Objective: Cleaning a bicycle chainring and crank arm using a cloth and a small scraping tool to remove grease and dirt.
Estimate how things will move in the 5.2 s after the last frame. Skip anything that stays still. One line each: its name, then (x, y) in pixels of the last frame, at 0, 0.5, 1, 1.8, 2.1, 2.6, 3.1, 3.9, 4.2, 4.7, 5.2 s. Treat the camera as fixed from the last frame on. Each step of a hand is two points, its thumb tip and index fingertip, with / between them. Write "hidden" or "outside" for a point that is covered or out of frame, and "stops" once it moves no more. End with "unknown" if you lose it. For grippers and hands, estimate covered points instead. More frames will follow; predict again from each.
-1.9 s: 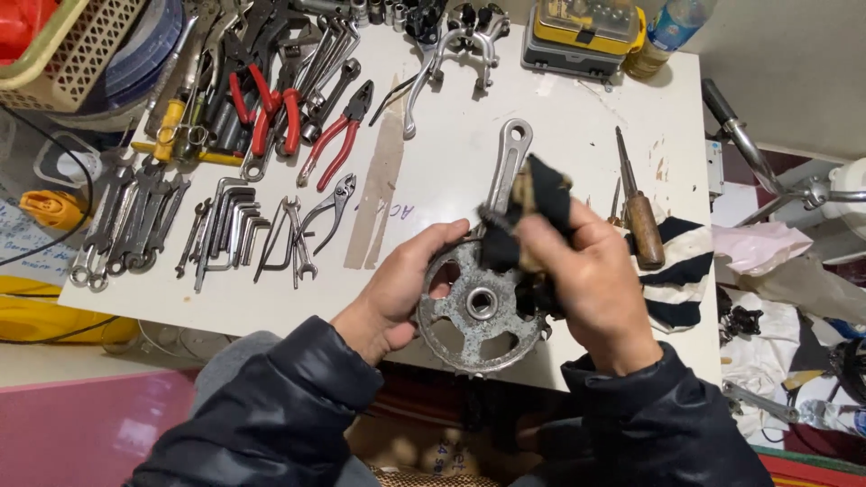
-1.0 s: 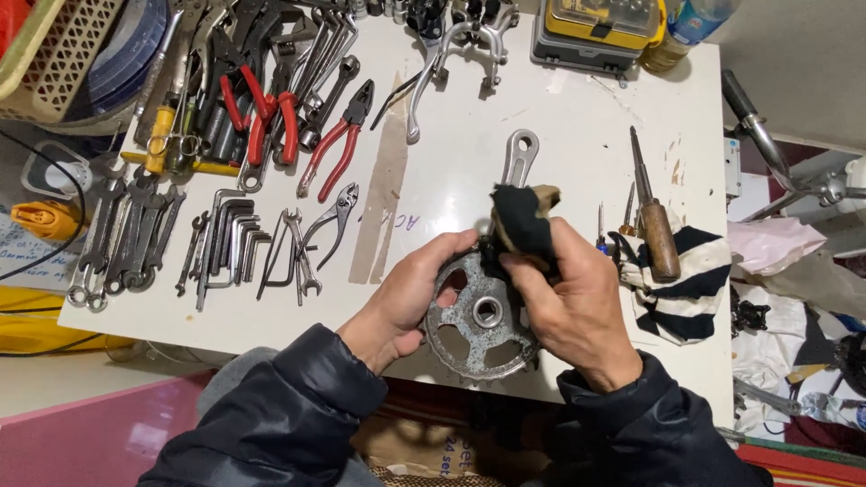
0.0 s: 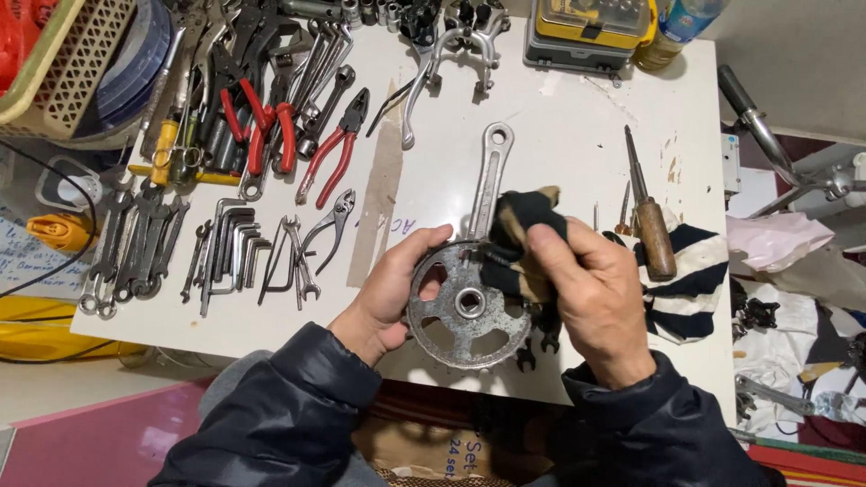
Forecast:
metal chainring with crank arm: (475, 268) (474, 265) (471, 266) (463, 257) (467, 269) (468, 257) (470, 253) (466, 254) (464, 253) (446, 246) (458, 243)
black and tan cloth: (521, 241) (563, 229) (519, 271) (503, 263) (511, 266) (534, 266) (518, 253) (522, 253) (519, 250) (503, 242) (506, 247)
left hand: (464, 213)/(477, 254) (445, 225)/(472, 249) (444, 225)/(467, 253) (442, 207)/(464, 245) (447, 234)/(463, 265) (443, 212)/(457, 245) (450, 203)/(473, 236) (443, 200)/(472, 242) (441, 203)/(471, 240) (430, 222)/(458, 232) (453, 241)/(469, 216)
right hand: (537, 221)/(527, 261) (593, 213)/(620, 180) (511, 277)/(514, 256) (521, 252)/(507, 235) (494, 265)/(495, 247) (560, 209)/(547, 227) (526, 224)/(515, 225) (494, 241)/(494, 228) (509, 242)/(519, 236) (468, 247)/(468, 237) (496, 234)/(497, 229)

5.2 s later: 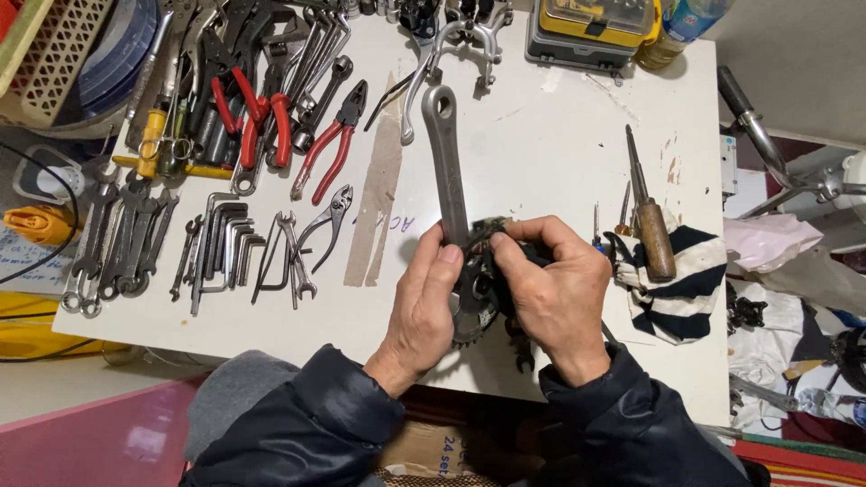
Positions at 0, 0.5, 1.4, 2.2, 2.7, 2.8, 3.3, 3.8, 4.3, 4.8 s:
metal chainring with crank arm: (463, 250) (460, 244) (450, 238) (452, 265) (439, 254) (437, 256) (435, 252) (408, 249) (404, 240) (398, 236)
black and tan cloth: (511, 254) (551, 254) (529, 287) (554, 269) (504, 254) (501, 255) (489, 260) (480, 258) (468, 317) (480, 272)
left hand: (459, 249)/(474, 222) (443, 237)/(475, 216) (418, 225)/(455, 206) (428, 227)/(456, 239) (412, 212)/(443, 233) (409, 214)/(438, 235) (418, 221)/(445, 239) (433, 234)/(454, 235) (426, 224)/(453, 235) (409, 221)/(451, 234)
right hand: (502, 241)/(503, 236) (458, 266)/(449, 260) (514, 248)/(515, 227) (548, 227)/(559, 203) (483, 265)/(486, 250) (481, 265)/(485, 252) (472, 270)/(473, 261) (471, 273)/(471, 268) stops

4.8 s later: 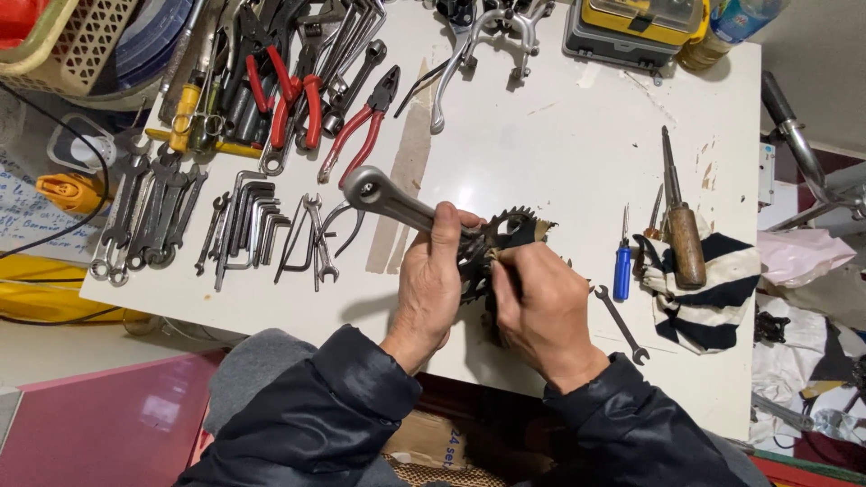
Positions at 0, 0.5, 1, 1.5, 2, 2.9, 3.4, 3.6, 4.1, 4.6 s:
metal chainring with crank arm: (428, 221) (440, 225) (456, 234) (455, 238) (438, 231) (461, 240) (459, 241) (466, 238) (471, 241) (443, 224)
black and tan cloth: (506, 264) (495, 324) (502, 313) (506, 282) (502, 318) (491, 322) (485, 318) (480, 317) (478, 313) (515, 297)
left hand: (441, 206)/(480, 222) (464, 215)/(485, 228) (421, 195)/(472, 211) (420, 198)/(471, 216) (458, 209)/(483, 212) (424, 201)/(471, 218) (423, 202)/(466, 218) (439, 208)/(478, 223) (454, 215)/(481, 231) (373, 179)/(433, 199)
right hand: (499, 263)/(497, 264) (499, 265)/(501, 262) (502, 258)/(502, 238) (483, 265)/(485, 254) (501, 254)/(506, 244) (493, 258)/(499, 259) (499, 265)/(494, 252) (498, 259)/(496, 251) (494, 265)/(485, 265) (537, 236)/(542, 225)

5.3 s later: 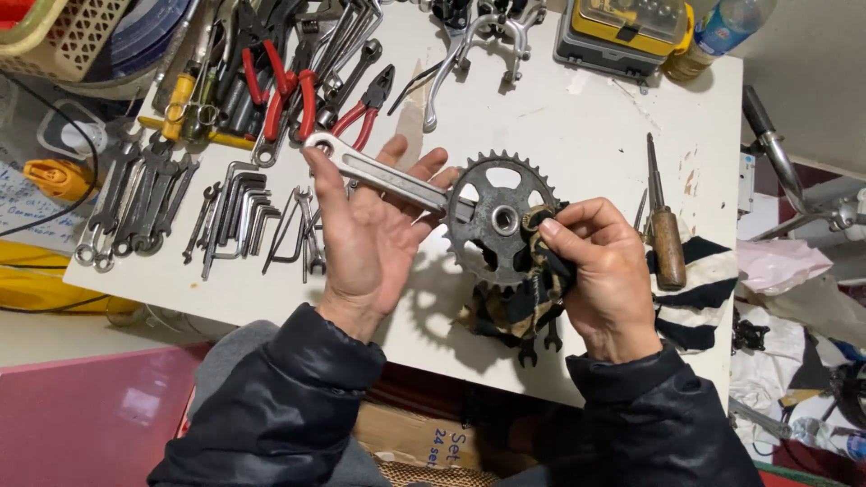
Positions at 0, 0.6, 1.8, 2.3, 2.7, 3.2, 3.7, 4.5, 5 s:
metal chainring with crank arm: (467, 210) (529, 234) (531, 234) (514, 225) (487, 224) (475, 236) (466, 250) stops
black and tan cloth: (521, 291) (557, 300) (580, 291) (510, 287) (486, 328) (495, 305) (492, 300) (491, 292) (500, 292)
left hand: (310, 177)/(299, 138) (379, 193)/(431, 210) (454, 270)/(467, 301) (450, 261)/(478, 309) (434, 272)/(466, 300) (429, 285)/(458, 314) (425, 291)/(452, 318) (428, 296)/(451, 307) (430, 300)/(450, 301)
right hand: (544, 226)/(563, 221) (601, 228)/(616, 208) (666, 248)/(671, 226) (491, 316)/(497, 293) (474, 321)/(480, 298) (451, 310)/(458, 272) (434, 302)/(454, 271) (448, 308)/(453, 277) (427, 304)/(444, 278)

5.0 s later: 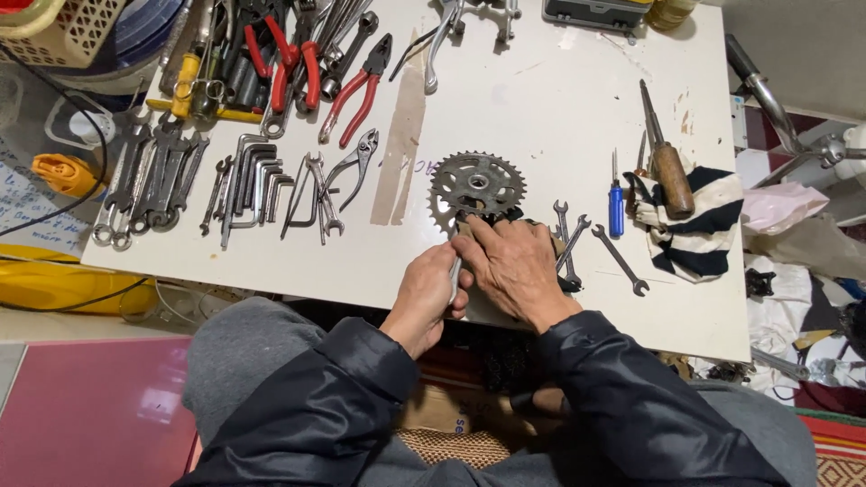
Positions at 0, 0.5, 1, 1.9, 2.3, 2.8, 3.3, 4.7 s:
black and tan cloth: (517, 227) (526, 234) (521, 232) (522, 233) (519, 241) (520, 238) (521, 248) (511, 240)
right hand: (447, 244)/(460, 223) (448, 244)/(466, 225) (441, 238)/(471, 231) (452, 233)/(477, 210) (446, 245)/(468, 224) (447, 230)/(474, 220) (454, 249)/(480, 226) (467, 248)/(481, 241)

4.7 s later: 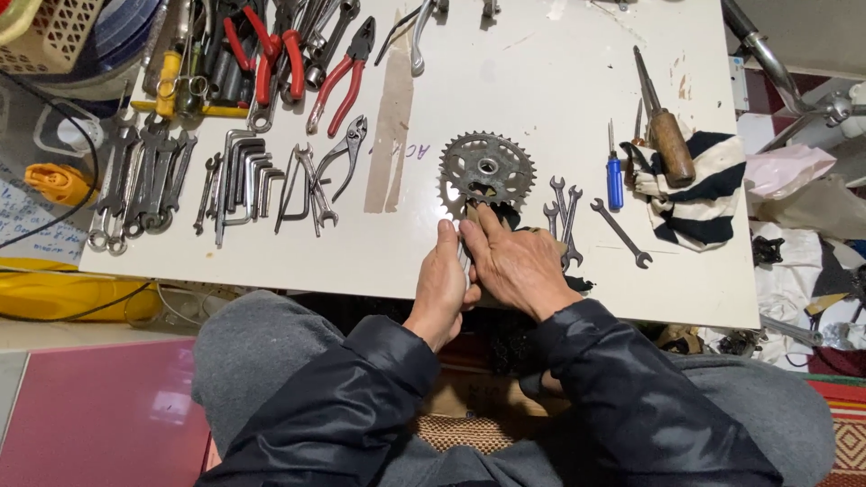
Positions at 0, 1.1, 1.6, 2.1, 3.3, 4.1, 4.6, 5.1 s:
metal chainring with crank arm: (484, 179) (487, 183) (484, 183) (476, 184) (529, 123) (519, 103) stops
black and tan cloth: (506, 221) (499, 223) (501, 227) (537, 258) (557, 164) (569, 130) (548, 160) (527, 172)
left hand: (442, 220)/(473, 239) (454, 231)/(485, 254) (443, 230)/(481, 270) (451, 229)/(477, 241) (503, 208)/(517, 201) (490, 177)/(515, 185) (490, 161)/(515, 174) (490, 165)/(512, 175)
right hand: (461, 231)/(477, 224) (461, 235)/(481, 224) (464, 238)/(477, 223) (581, 183)/(569, 177) (539, 146)/(559, 100) (582, 82)/(588, 69) (524, 206)/(524, 174) (538, 161)/(540, 156)

